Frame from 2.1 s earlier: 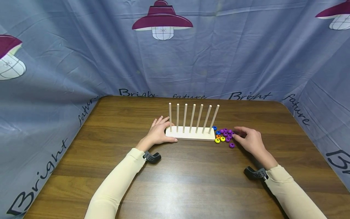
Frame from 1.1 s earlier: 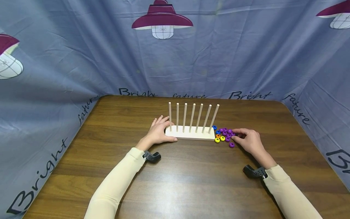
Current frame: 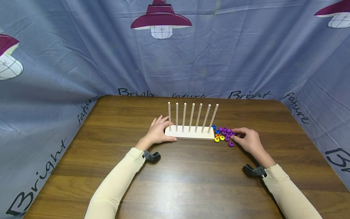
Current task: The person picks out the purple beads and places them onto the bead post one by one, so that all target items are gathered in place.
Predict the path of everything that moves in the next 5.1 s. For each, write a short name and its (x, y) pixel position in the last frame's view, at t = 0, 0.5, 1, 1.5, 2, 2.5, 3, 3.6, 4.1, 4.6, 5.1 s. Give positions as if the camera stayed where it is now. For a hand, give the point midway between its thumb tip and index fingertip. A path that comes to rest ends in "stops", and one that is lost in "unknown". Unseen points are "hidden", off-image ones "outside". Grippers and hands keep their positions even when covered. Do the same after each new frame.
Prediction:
purple bead: (232, 134) (232, 134) (232, 134) (232, 133) (231, 130) (230, 123) (227, 117) (227, 109) (226, 103) (221, 101) (218, 102)
right hand: (236, 135) (235, 135) (236, 135) (235, 135) (235, 132) (233, 124) (230, 118) (229, 110) (228, 104) (224, 102) (220, 103)

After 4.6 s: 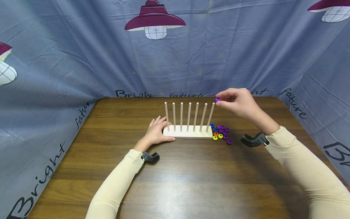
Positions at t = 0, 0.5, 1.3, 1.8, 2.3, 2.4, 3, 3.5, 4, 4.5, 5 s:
purple bead: (218, 99) (215, 101) (214, 103) (214, 104) (214, 105) (214, 105) (206, 130) stops
right hand: (220, 100) (217, 102) (216, 104) (216, 105) (216, 106) (216, 106) (218, 106) (220, 107) (223, 109) (226, 114) (228, 116)

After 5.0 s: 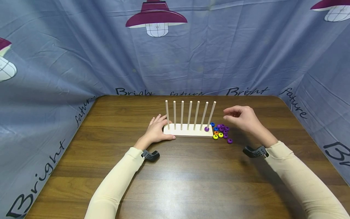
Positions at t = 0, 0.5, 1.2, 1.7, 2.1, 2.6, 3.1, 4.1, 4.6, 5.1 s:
right hand: (229, 115) (233, 118) (233, 123) (232, 125) (232, 126) (231, 128) stops

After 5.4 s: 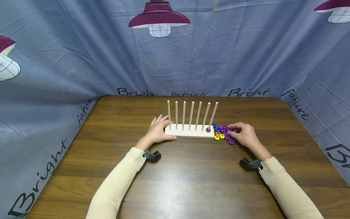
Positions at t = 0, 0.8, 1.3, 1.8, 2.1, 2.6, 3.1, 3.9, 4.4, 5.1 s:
purple bead: (229, 130) (229, 127) (228, 125) (225, 120) (224, 117) (223, 116) (222, 110) (221, 102) (220, 99) (217, 102)
right hand: (233, 130) (233, 128) (232, 126) (228, 121) (227, 118) (226, 117) (225, 111) (224, 103) (222, 101) (220, 104)

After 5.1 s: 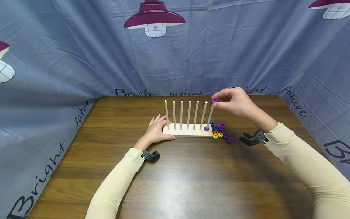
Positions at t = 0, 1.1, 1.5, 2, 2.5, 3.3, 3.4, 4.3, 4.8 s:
purple bead: (214, 101) (212, 109) (207, 127) stops
right hand: (217, 103) (218, 105) (219, 106) (220, 107) (223, 110) (227, 115) (227, 116) (227, 123) (227, 124)

